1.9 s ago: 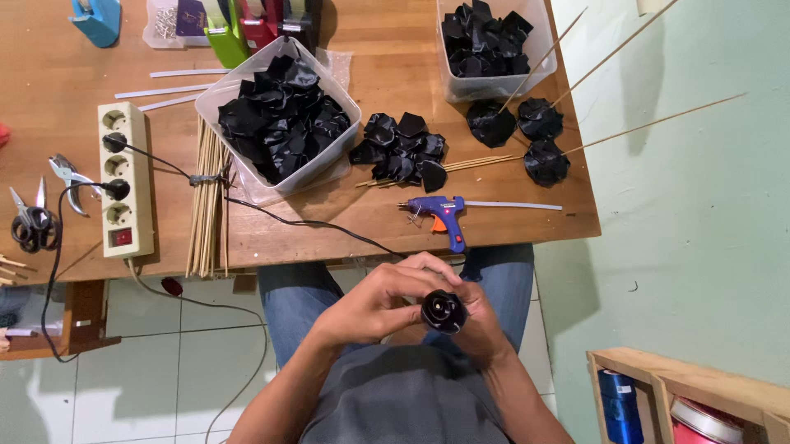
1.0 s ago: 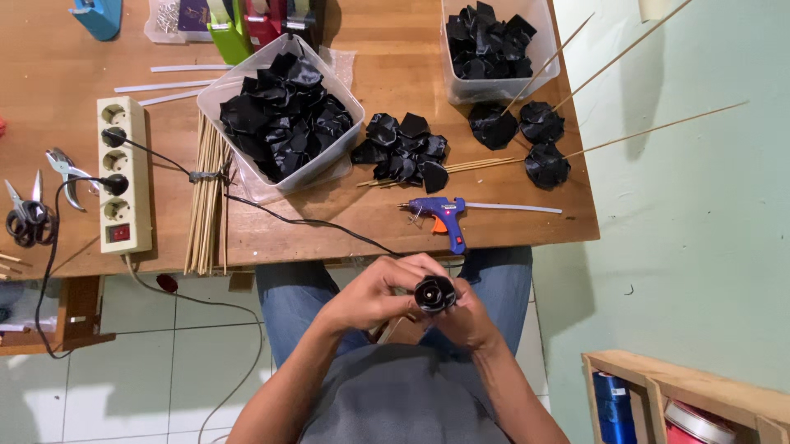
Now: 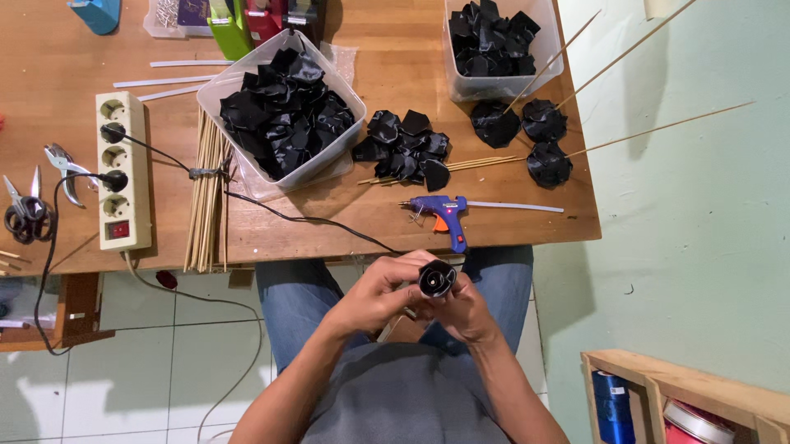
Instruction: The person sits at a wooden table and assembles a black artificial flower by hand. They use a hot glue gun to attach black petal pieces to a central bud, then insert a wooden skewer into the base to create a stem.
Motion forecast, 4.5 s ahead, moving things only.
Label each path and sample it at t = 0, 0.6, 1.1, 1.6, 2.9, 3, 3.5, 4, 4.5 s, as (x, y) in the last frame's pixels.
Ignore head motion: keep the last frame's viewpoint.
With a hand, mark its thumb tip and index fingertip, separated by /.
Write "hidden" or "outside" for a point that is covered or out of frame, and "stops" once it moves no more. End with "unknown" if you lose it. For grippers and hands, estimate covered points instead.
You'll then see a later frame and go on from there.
black artificial rose on a skewer: (437, 279) (430, 285) (307, 219) (316, 216) (361, 216) (355, 215) (334, 215) (343, 225) (361, 236)
blue hot glue gun: (444, 211) (444, 211) (444, 211) (444, 211) (444, 211) (444, 211) (437, 215) (440, 244) (429, 264)
black fabric petal: hidden hidden hidden hidden (403, 224) (396, 222) (374, 217) (381, 225) (396, 234)
left hand: (436, 291)/(430, 311) (432, 306)/(435, 315) (326, 238)/(341, 235) (341, 240)/(349, 235) (396, 232)/(399, 224) (388, 230)/(390, 224) (369, 226)/(367, 221) (369, 235)/(369, 229) (378, 240)/(368, 262)
right hand: (420, 290)/(426, 303) (409, 301)/(414, 287) (373, 161)/(382, 155) (387, 151)/(388, 145) (412, 217)/(411, 212) (418, 204)/(419, 205) (452, 238)/(461, 222) (450, 266)/(442, 258) (428, 267)/(436, 274)

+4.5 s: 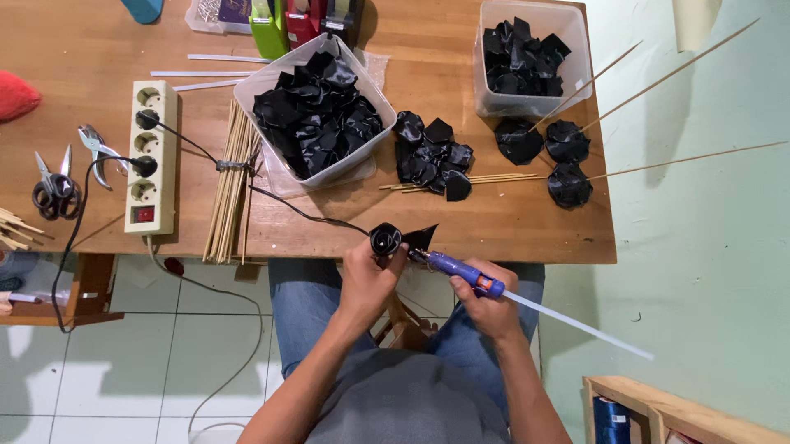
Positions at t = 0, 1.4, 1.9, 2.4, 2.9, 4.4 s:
blue hot glue gun: (467, 274) (478, 275) (488, 269) (490, 264) (503, 266) (482, 296)
black fabric petal: (420, 241) (428, 247) (439, 252) (442, 253) (444, 266) (433, 250)
left hand: (400, 245)/(390, 266) (415, 256)/(414, 250) (430, 264)/(427, 273) (442, 270)/(434, 271) (435, 263)/(436, 249) (417, 250)/(421, 239)
right hand: (448, 276)/(455, 283) (437, 277)/(445, 265) (442, 266)/(455, 265) (447, 266)/(462, 262) (458, 263)/(460, 257) (467, 297)/(480, 303)

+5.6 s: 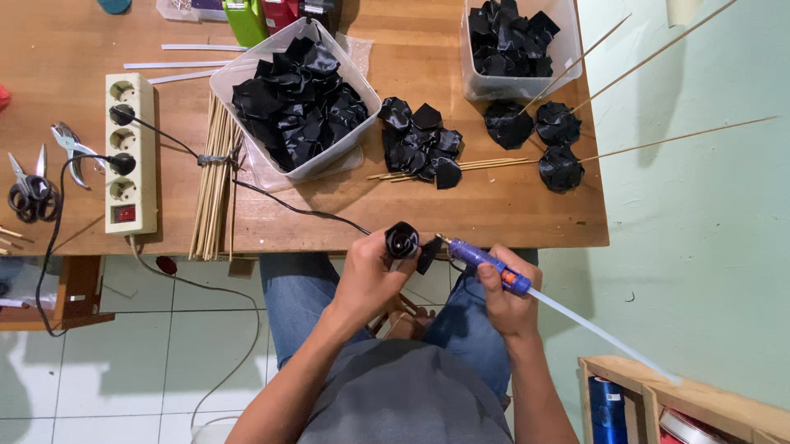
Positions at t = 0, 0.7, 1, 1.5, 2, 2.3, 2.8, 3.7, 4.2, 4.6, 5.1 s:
black artificial rose on a skewer: (401, 241) (425, 273) (445, 299) (745, 267) (463, 287) (453, 280) (446, 275) (444, 266) (444, 290) (449, 280) (448, 266)
blue hot glue gun: (486, 264) (456, 210) stops
black fabric petal: (428, 254) (456, 319) (461, 349) (435, 295) (433, 255) (440, 260) (438, 263) (440, 252) hidden hidden hidden
left hand: (417, 248)/(414, 253) (449, 302)/(455, 297) (452, 329)/(436, 328) (427, 280)/(431, 286) (420, 243)/(418, 252) (428, 253)/(424, 264) (428, 259)/(432, 265) (454, 287)/(452, 238) (457, 310)/(460, 256) (454, 300)/(453, 254) (437, 271)/(445, 279)
right hand: (482, 259)/(481, 283) (461, 242)/(454, 226) (436, 314)/(421, 304) (661, 257)/(678, 252) (471, 287)/(465, 279) (462, 286)/(459, 276) (458, 281)/(460, 279) (456, 279)/(454, 283) (445, 307)/(450, 309) (451, 297)/(454, 302) (453, 286)/(451, 291)

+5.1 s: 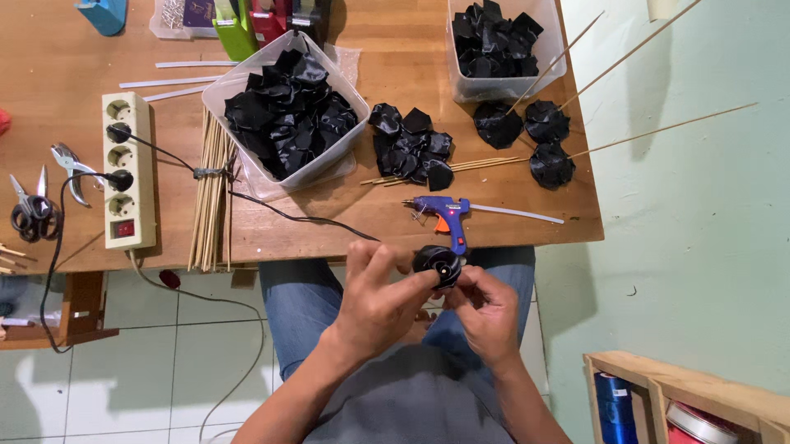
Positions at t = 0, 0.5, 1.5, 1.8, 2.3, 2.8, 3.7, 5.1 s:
black artificial rose on a skewer: (438, 266) (445, 283) (380, 244) (377, 230) (357, 222) (388, 216) (351, 214) (366, 220)
blue hot glue gun: (446, 211) (446, 211) (446, 211) (446, 211) (446, 211) (446, 211) (450, 228) (453, 269)
black fabric petal: (439, 176) (439, 176) (439, 176) (434, 175) (432, 176) (432, 244) (391, 233) (398, 238)
left hand: (426, 270)/(435, 278) (439, 304)/(437, 228) (387, 256)/(403, 250) (379, 249)/(396, 246) (405, 245)/(397, 241) (425, 238)/(416, 216) (376, 227)/(380, 219) (384, 229)/(380, 244)
right hand: (446, 286)/(444, 291) (446, 284)/(446, 287) (453, 196)/(456, 194) (441, 183)/(453, 175) (441, 183)/(449, 179) (443, 240)/(437, 210) (446, 262)/(446, 236) (444, 273)/(459, 286)

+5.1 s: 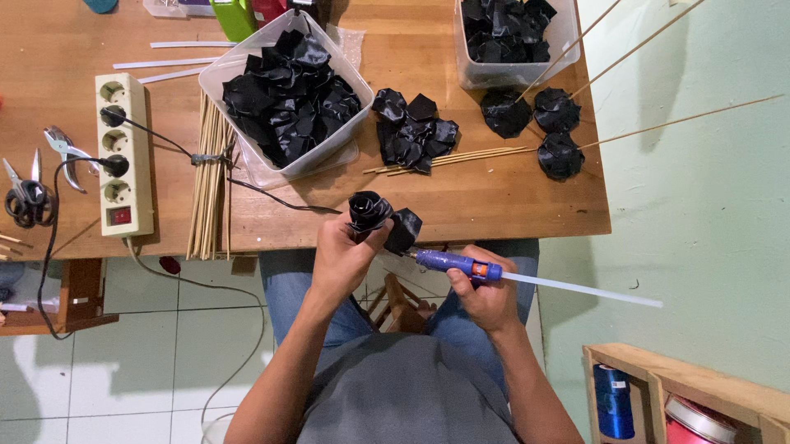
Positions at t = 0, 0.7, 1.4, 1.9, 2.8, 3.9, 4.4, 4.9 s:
black artificial rose on a skewer: (368, 211) (375, 219) (408, 256) (446, 295) (648, 293) (470, 301) (464, 291) (459, 271)
blue hot glue gun: (458, 264) (477, 248) (462, 210) stops
black fabric petal: (402, 231) (407, 237) (433, 288) (453, 347) (419, 262) (458, 267) (458, 265) (455, 251)
left hand: (387, 221)/(382, 236) (393, 230)/(384, 245) (429, 278)/(424, 280) (455, 327)/(431, 330) (410, 251)/(414, 254) (443, 267)/(444, 268) (444, 267)/(447, 267) (436, 256)/(439, 254)
right hand: (448, 267)/(463, 279) (465, 248)/(476, 273) (458, 219)/(456, 229) (451, 303)/(426, 283) (606, 250)/(600, 244) (477, 261)/(474, 256) (473, 264)/(461, 260) (471, 259)/(458, 259)

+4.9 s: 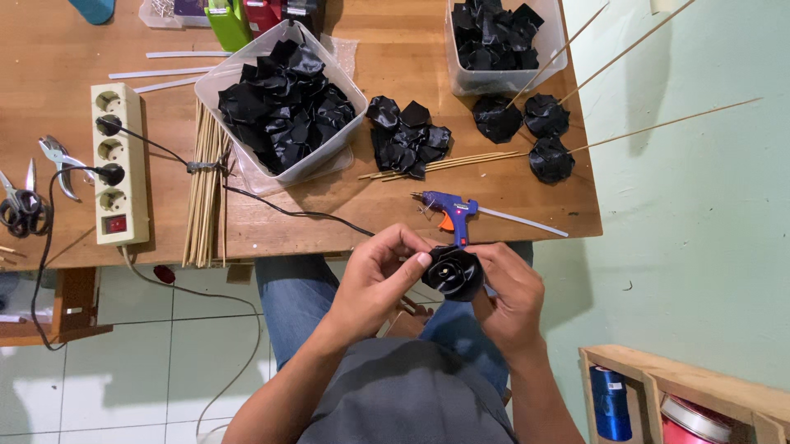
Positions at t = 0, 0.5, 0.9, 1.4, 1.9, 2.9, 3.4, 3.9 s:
black artificial rose on a skewer: (452, 273) (450, 268) (453, 271) (458, 273) (448, 268) (448, 308) stops
left hand: (429, 258)/(431, 256) (442, 291)/(443, 214) (454, 286)/(453, 231) (447, 290)/(444, 278) (449, 280)/(444, 285) (446, 305)/(463, 279) (406, 267)/(404, 272) (404, 271)/(407, 273)
right hand: (463, 260)/(450, 261) (456, 265)/(447, 269) (453, 273)/(450, 280) (452, 278)/(446, 277) (448, 273)/(448, 279) (449, 301)/(443, 295) (453, 291)/(436, 288) (442, 303)/(435, 289)

